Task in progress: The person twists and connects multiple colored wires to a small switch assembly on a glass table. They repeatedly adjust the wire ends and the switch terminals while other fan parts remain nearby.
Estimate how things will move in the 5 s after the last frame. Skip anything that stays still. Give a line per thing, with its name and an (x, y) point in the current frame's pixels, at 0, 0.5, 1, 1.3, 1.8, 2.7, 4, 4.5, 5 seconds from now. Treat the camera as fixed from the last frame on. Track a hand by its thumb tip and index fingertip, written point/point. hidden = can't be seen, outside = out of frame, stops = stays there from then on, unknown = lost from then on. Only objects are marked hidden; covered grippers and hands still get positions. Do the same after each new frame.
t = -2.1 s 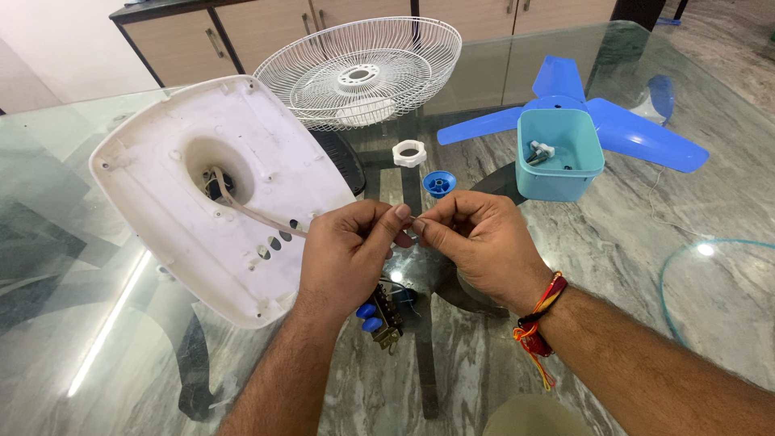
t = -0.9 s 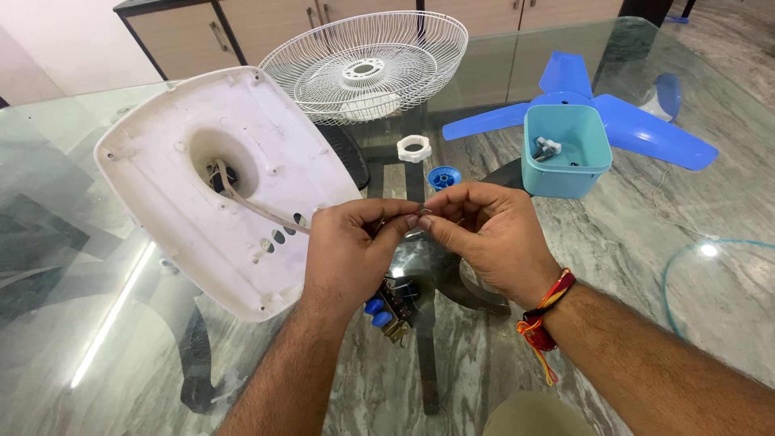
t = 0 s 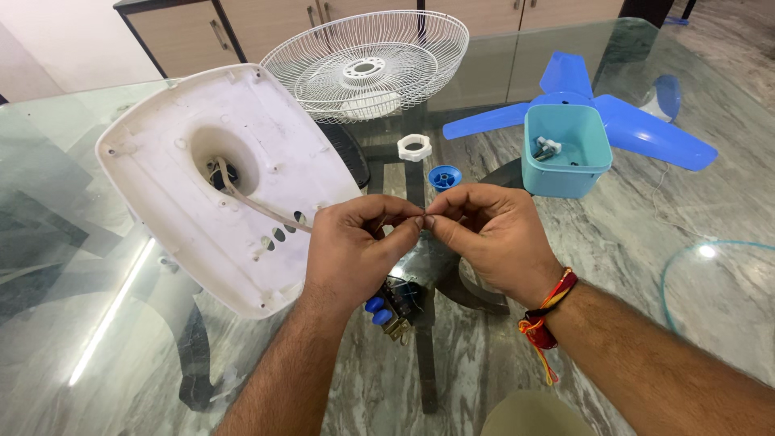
switch assembly with blue buttons: (387, 311) (387, 311) (387, 311) (387, 311) (387, 311) (387, 311) (387, 311) (387, 311) (372, 302)
cable with colored wires: (308, 229) (309, 230) (308, 229) (306, 230) (308, 230) (307, 229) (300, 227) (345, 242) (333, 224)
left hand: (415, 224)/(417, 212) (416, 227)/(418, 216) (417, 227)/(419, 213) (413, 221)/(416, 209) (413, 227)/(417, 213) (408, 216)/(411, 216) (411, 242)/(404, 218) (341, 240)/(334, 235) (393, 315)/(368, 248)
right hand: (433, 223)/(429, 216) (430, 225)/(428, 219) (430, 219)/(427, 220) (435, 221)/(429, 215) (438, 212)/(435, 218) (431, 223)/(425, 211) (453, 228)/(434, 201) (422, 252)/(413, 247) (395, 286)/(385, 273)

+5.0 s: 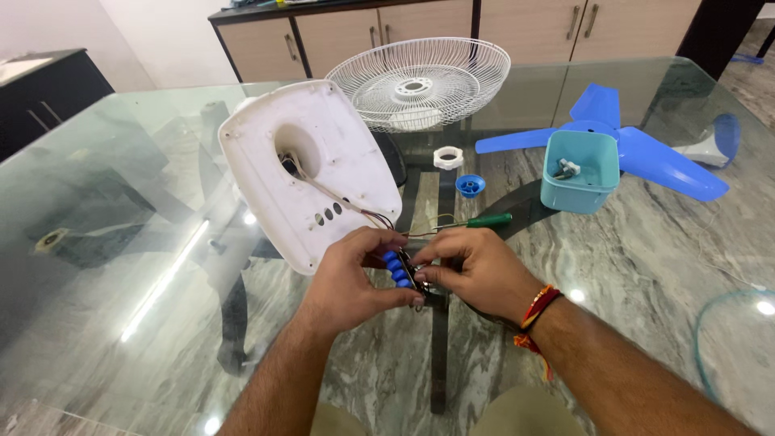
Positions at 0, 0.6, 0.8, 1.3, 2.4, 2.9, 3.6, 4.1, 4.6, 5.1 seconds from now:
switch assembly with blue buttons: (402, 271) (369, 237) (361, 231) (321, 215) (378, 253) (370, 247) (367, 246) (372, 245) (381, 250) (383, 249)
cable with colored wires: (374, 217) (394, 228) (392, 228) (385, 221) (392, 216) (401, 225) (397, 222) (398, 220) (390, 217) (392, 216)
left hand: (417, 302)/(402, 241) (385, 259)/(361, 210) (374, 250)/(353, 210) (342, 228)/(313, 199) (395, 277)/(389, 217) (382, 266)/(382, 213) (383, 270)/(384, 211) (379, 265)/(383, 213) (375, 264)/(392, 223) (379, 265)/(396, 222)
right hand: (422, 278)/(414, 266) (435, 254)/(432, 240) (449, 252)/(439, 227) (456, 236)/(460, 228) (455, 216)/(446, 211) (433, 238)/(423, 232) (427, 249)/(422, 248) (422, 248)/(418, 243) stops

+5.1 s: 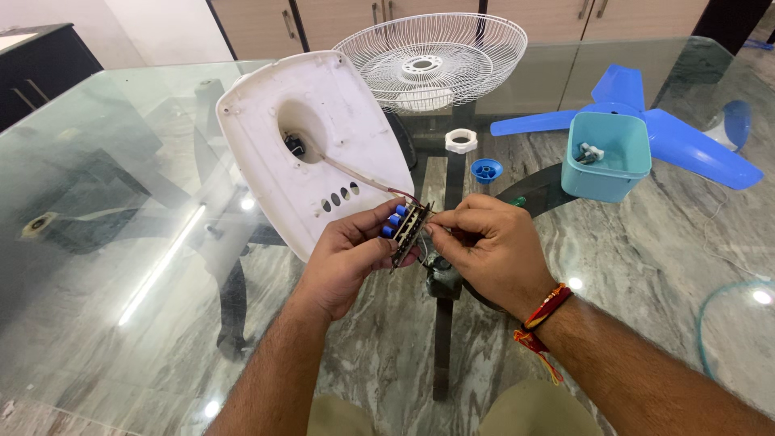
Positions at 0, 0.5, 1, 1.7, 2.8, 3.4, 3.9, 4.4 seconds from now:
switch assembly with blue buttons: (406, 229) (407, 229) (407, 228) (406, 238) (410, 241) (409, 252) (403, 244) (397, 244)
left hand: (391, 247)/(407, 203) (396, 249)/(407, 199) (400, 251)/(404, 198) (416, 257)/(409, 226) (407, 217)/(402, 231) (411, 235)/(414, 227) (391, 213)/(396, 209) (403, 239)/(406, 231)
right hand: (435, 234)/(431, 225) (435, 235)/(434, 225) (438, 234)/(436, 227) (440, 233)/(436, 230) (425, 250)/(422, 238) stops

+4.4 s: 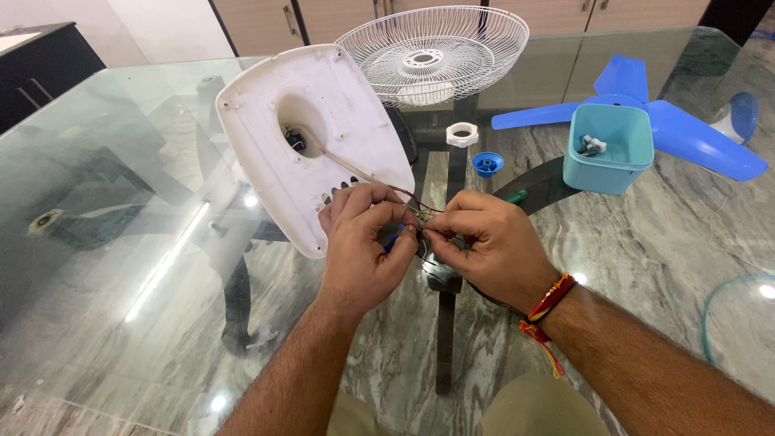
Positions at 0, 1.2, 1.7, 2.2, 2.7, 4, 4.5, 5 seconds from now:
switch assembly with blue buttons: (400, 239) (408, 235) (397, 227) (409, 234) (410, 235) (409, 239) (414, 248) (417, 242)
left hand: (406, 234)/(409, 226) (404, 246)/(401, 217) (401, 222)/(393, 191) (406, 227)/(407, 208) (408, 228)/(410, 208) (413, 233)/(418, 214) (410, 232)/(414, 222) (432, 254)/(415, 222)
right hand: (430, 242)/(427, 230) (451, 219)/(447, 212) (443, 230)/(440, 222) (434, 236)/(431, 226) (435, 238)/(432, 225) (434, 238)/(431, 226) (437, 237)/(433, 228) (441, 234)/(435, 226)

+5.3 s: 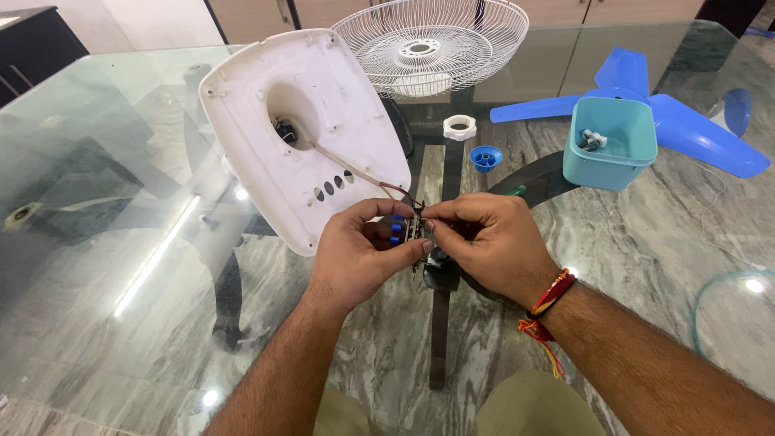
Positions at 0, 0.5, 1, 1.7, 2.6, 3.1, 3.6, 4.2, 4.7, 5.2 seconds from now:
switch assembly with blue buttons: (409, 237) (408, 236) (409, 236) (408, 237) (407, 241) (406, 244) (407, 245) (404, 243) (402, 242) (364, 212)
left hand: (423, 247)/(410, 217) (423, 246)/(410, 217) (424, 246)/(411, 219) (422, 245)/(416, 221) (420, 245)/(420, 227) (422, 252)/(423, 232) (429, 257)/(423, 233) (425, 255)/(421, 227) (423, 253)/(419, 228) (385, 218)/(378, 188)
right hand: (435, 227)/(427, 217) (438, 228)/(427, 217) (437, 226)/(428, 216) (434, 231)/(424, 214) (432, 236)/(428, 219) (435, 235)/(433, 221) (434, 237)/(434, 226) (435, 239)/(434, 225) (432, 234)/(425, 224) (473, 195)/(469, 189)

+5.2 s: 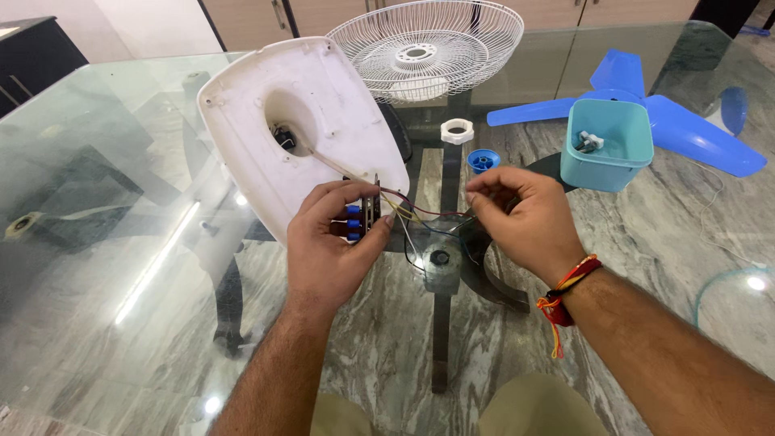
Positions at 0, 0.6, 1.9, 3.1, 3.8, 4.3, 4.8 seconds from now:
switch assembly with blue buttons: (363, 217) (356, 215) (343, 214) (366, 216) (379, 237) (387, 243) (393, 246)
cable with colored wires: (401, 200) (398, 196) (400, 196) (399, 198) (403, 188) (415, 183) (407, 184)
left hand: (384, 222)/(377, 193) (375, 219)/(365, 192) (357, 216)/(364, 198) (375, 225)/(377, 194) (397, 244)/(393, 216) (428, 269)/(402, 227) (393, 224)/(403, 214)
right hand: (471, 199)/(468, 193) (431, 263)/(418, 265) (442, 240)/(444, 232) (436, 286)/(419, 268) (462, 201)/(456, 194) (490, 178)/(488, 171) (427, 231)/(422, 216)

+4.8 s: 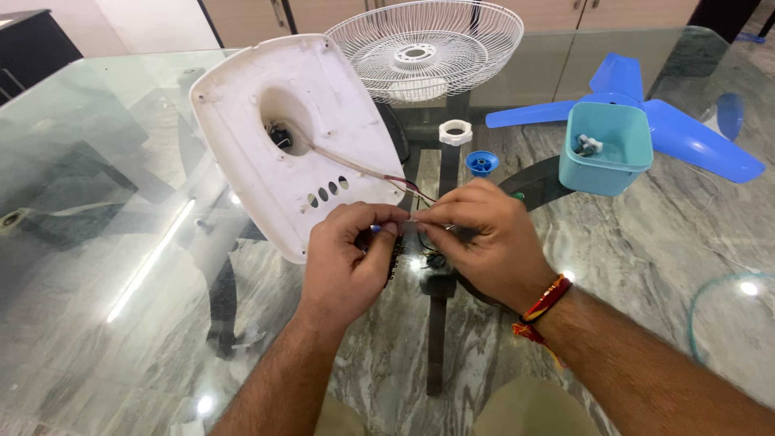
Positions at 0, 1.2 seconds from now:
left hand: (389, 226)/(400, 216) (404, 239)/(403, 232)

